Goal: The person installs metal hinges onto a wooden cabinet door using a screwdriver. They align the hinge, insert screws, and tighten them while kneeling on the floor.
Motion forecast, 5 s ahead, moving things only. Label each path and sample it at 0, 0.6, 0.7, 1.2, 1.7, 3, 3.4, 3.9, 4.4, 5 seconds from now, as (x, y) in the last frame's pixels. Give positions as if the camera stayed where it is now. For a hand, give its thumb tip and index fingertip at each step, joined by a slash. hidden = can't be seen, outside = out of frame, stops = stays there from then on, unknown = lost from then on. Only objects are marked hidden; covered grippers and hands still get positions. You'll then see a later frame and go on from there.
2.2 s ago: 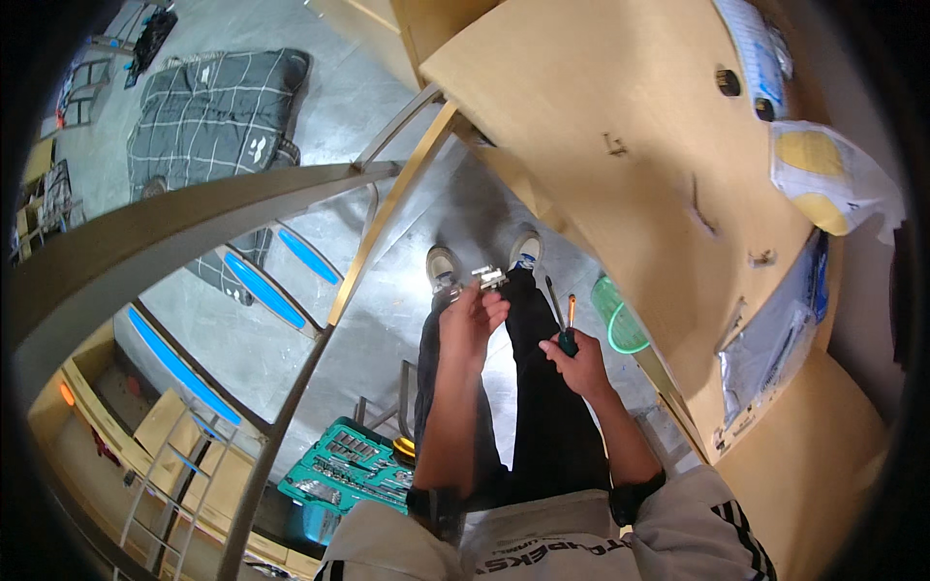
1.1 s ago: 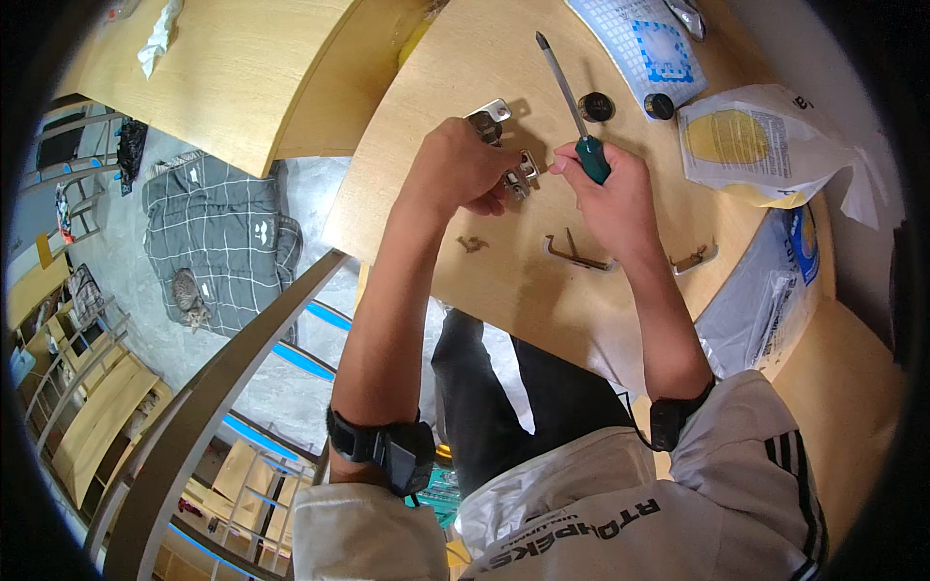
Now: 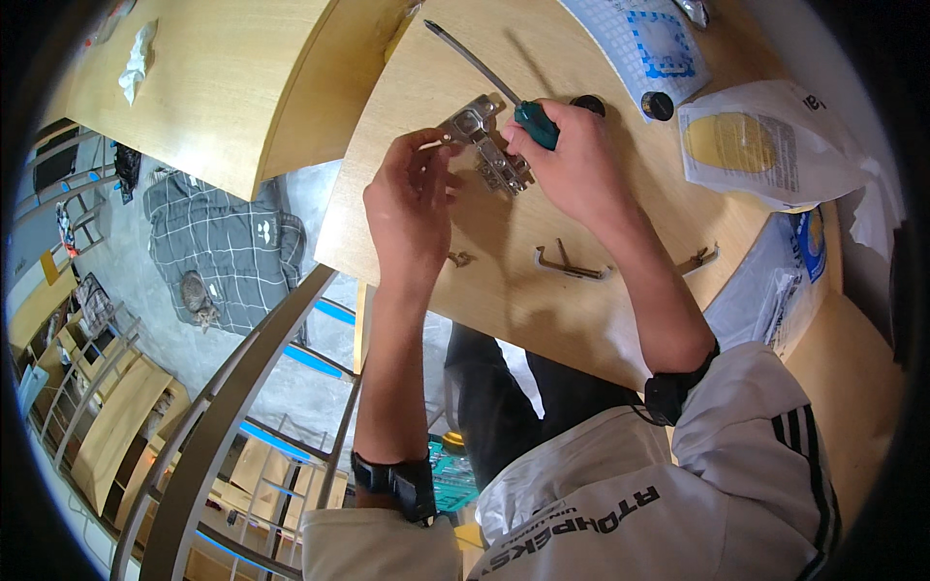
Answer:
green-handled screwdriver: (522, 106) (501, 92) (524, 88) (619, 163) (467, 383) (452, 233) (450, 223) (459, 217) (451, 200) (440, 202)
small screw: hidden hidden hidden hidden hidden hidden (416, 186) (411, 188) (404, 160) (397, 160)
left hand: (439, 154)/(437, 135) (435, 128)/(389, 87) (444, 123)/(398, 82) (390, 215)/(347, 176) (441, 340)/(442, 333) (420, 208)/(432, 196) (417, 190)/(423, 178) (412, 194)/(419, 181) (405, 178)/(406, 154) (406, 171)/(395, 150)
right hand: (511, 128)/(529, 138) (486, 112)/(507, 119) (498, 109)/(512, 115) (583, 185)/(579, 182) (468, 396)/(472, 380) (447, 240)/(452, 247) (460, 240)/(461, 219) (486, 228)/(482, 218) (477, 214)/(473, 206) (459, 211)/(453, 196)

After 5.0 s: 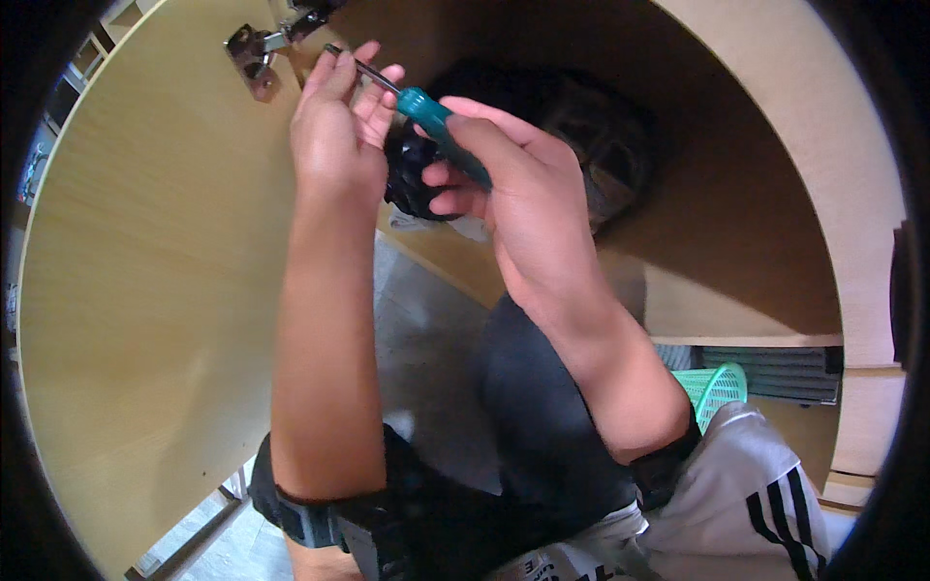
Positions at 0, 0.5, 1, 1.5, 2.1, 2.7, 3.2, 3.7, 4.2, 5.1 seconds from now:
green-handled screwdriver: (404, 97) (388, 100) (406, 79) (444, 116) (438, 89) (418, 71) (428, 66) (422, 62) (427, 57) (447, 59)
small screw: (331, 49) (307, 50) (317, 30) (358, 67) (344, 25) hidden hidden hidden hidden (344, 26)
left hand: (342, 58)/(336, 53) (314, 60)/(305, 55) (320, 44)/(320, 34) (355, 66)/(374, 66) (350, 41)/(361, 32) (333, 23)/(346, 22) (336, 18)/(350, 18) (328, 23)/(343, 25) (345, 29)/(359, 30) (374, 29)/(367, 28)
right hand: (459, 118)/(442, 108) (439, 141)/(429, 120) (472, 114)/(445, 103) (511, 133)/(472, 131) (531, 127)/(486, 107) (520, 98)/(461, 88) (530, 93)/(471, 84) (518, 84)/(466, 79) (497, 80)/(483, 65) (522, 82)/(501, 94)

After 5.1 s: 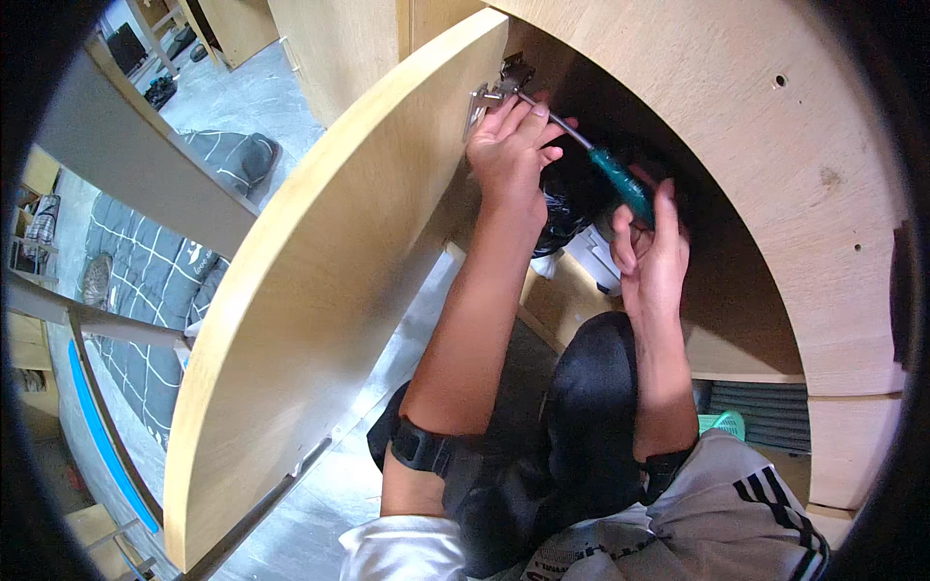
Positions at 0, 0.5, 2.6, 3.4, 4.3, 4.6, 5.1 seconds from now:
left hand: (545, 106)/(525, 94) (508, 108)/(524, 88) (484, 111)/(515, 87) (482, 111)/(520, 86) (499, 116)/(520, 86) stops
right hand: (646, 190)/(625, 189) (643, 187)/(633, 178) (641, 189)/(632, 185) (635, 189)/(624, 192) (631, 189)/(625, 182) (635, 194)/(621, 194) (622, 199)/(620, 190)

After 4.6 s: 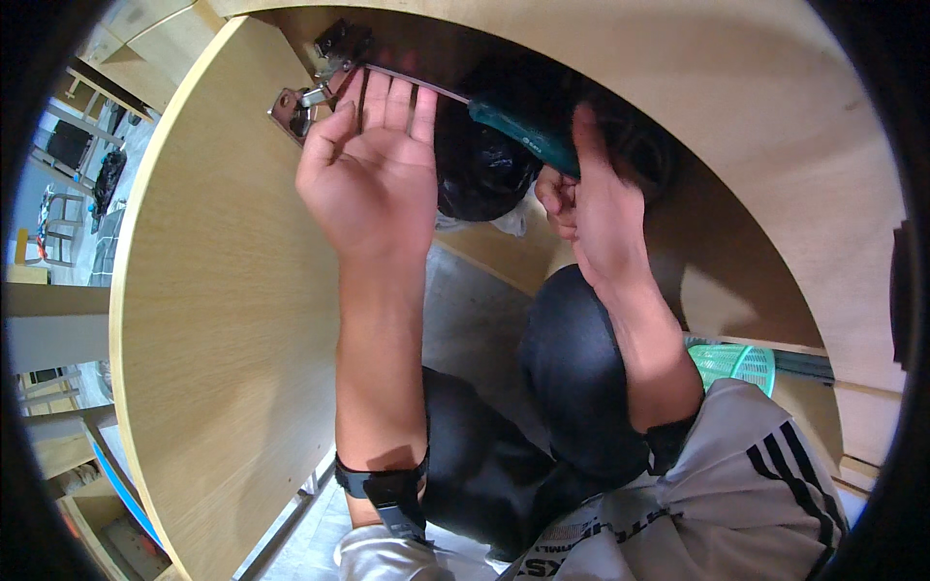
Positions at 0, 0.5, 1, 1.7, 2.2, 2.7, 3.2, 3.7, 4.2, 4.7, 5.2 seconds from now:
green-handled screwdriver: (475, 107) (471, 110) (476, 108) (473, 109) (474, 113) (481, 108) (477, 116) (478, 117) (480, 116) (501, 142) (487, 130)
small screw: (362, 65) (362, 65) (362, 65) (362, 65) (362, 65) (362, 65) (359, 69) (359, 67) (355, 66) (373, 108) (360, 71)
left hand: (341, 105)/(364, 55) (344, 107)/(363, 62) (349, 109)/(359, 62) (346, 107)/(369, 59) (354, 108)/(369, 59) (357, 102)/(367, 57) (348, 79)/(361, 57) (350, 70)/(360, 54) (342, 69)/(356, 54) (353, 92)/(374, 76) (353, 81)/(372, 51)
right hand: (556, 128)/(544, 132) (539, 140)/(540, 128) (553, 125)/(542, 137) (550, 137)/(541, 127) (558, 126)/(544, 141) (532, 143)/(543, 115) (532, 148)/(533, 119) (543, 140)/(535, 118) (532, 152)/(538, 127) (549, 159)/(556, 141) (541, 148)/(530, 145)

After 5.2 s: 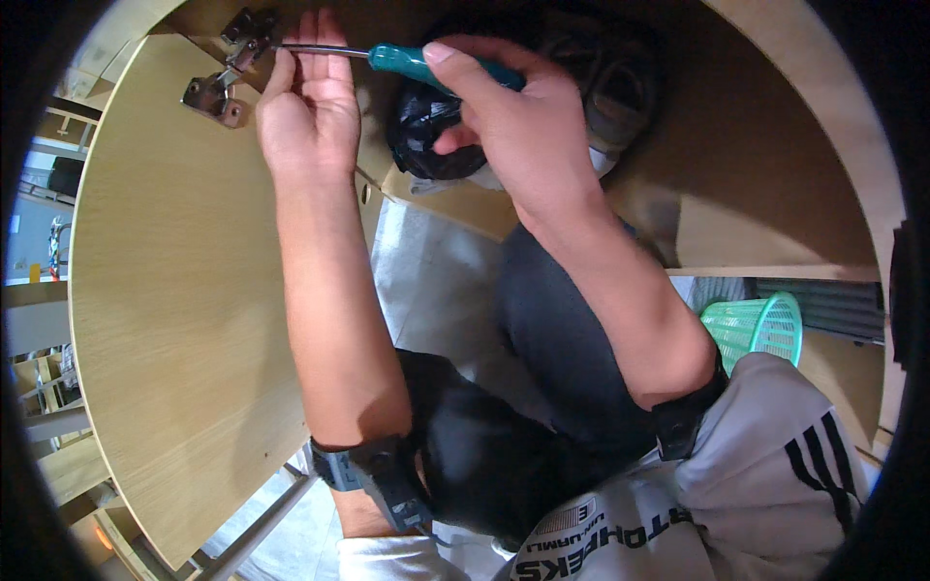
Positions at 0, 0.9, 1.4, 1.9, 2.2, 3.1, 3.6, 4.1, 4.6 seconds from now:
green-handled screwdriver: (375, 57) (354, 67) (357, 60) (359, 56) (356, 48) (390, 47) (406, 49) (394, 39) (399, 32)
left hand: (270, 55)/(284, 24) (256, 65)/(262, 40) (260, 64)/(268, 40) (264, 60)/(271, 37) (265, 57)/(273, 36) (294, 49)/(293, 37) (280, 52)/(294, 32) (278, 66)/(290, 31) (273, 70)/(284, 35)
right hand: (436, 58)/(440, 64) (417, 64)/(403, 71) (403, 78)/(403, 62) (410, 82)/(414, 48) (411, 76)/(408, 50) (458, 36)/(447, 60) (456, 49)/(462, 64) (454, 40)/(462, 55) (447, 42)/(471, 26)

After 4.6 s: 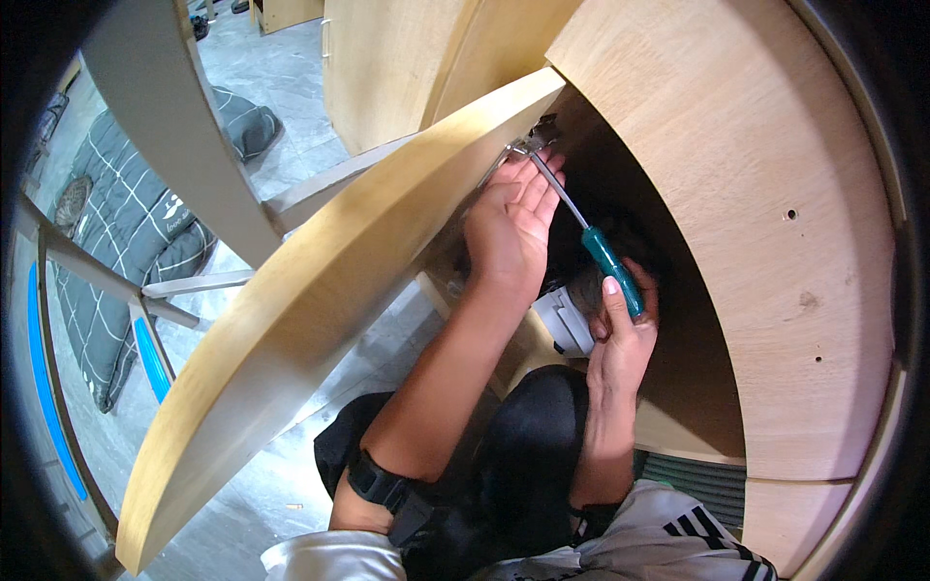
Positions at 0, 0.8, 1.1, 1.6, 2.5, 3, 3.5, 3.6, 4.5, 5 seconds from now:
green-handled screwdriver: (590, 232) (590, 233) (585, 235) (590, 234) (592, 233) (590, 235) (587, 236) (583, 238) (579, 243) (572, 243)
left hand: (520, 179)/(530, 150) (520, 185)/(528, 151) (520, 184)/(529, 151) (520, 183)/(531, 150) (523, 182)/(533, 148) (523, 177)/(535, 146) (522, 181)/(531, 147) (521, 181)/(531, 146) (517, 154)/(535, 147) (521, 154)/(518, 145)
right hand: (616, 274)/(622, 263) (626, 276)/(621, 266) (615, 277)/(605, 274) (620, 273)/(616, 268) (621, 274)/(624, 262) (612, 275)/(616, 263) (602, 278)/(613, 262) (606, 278)/(605, 266) (604, 277)/(592, 267) (588, 278)/(588, 264)

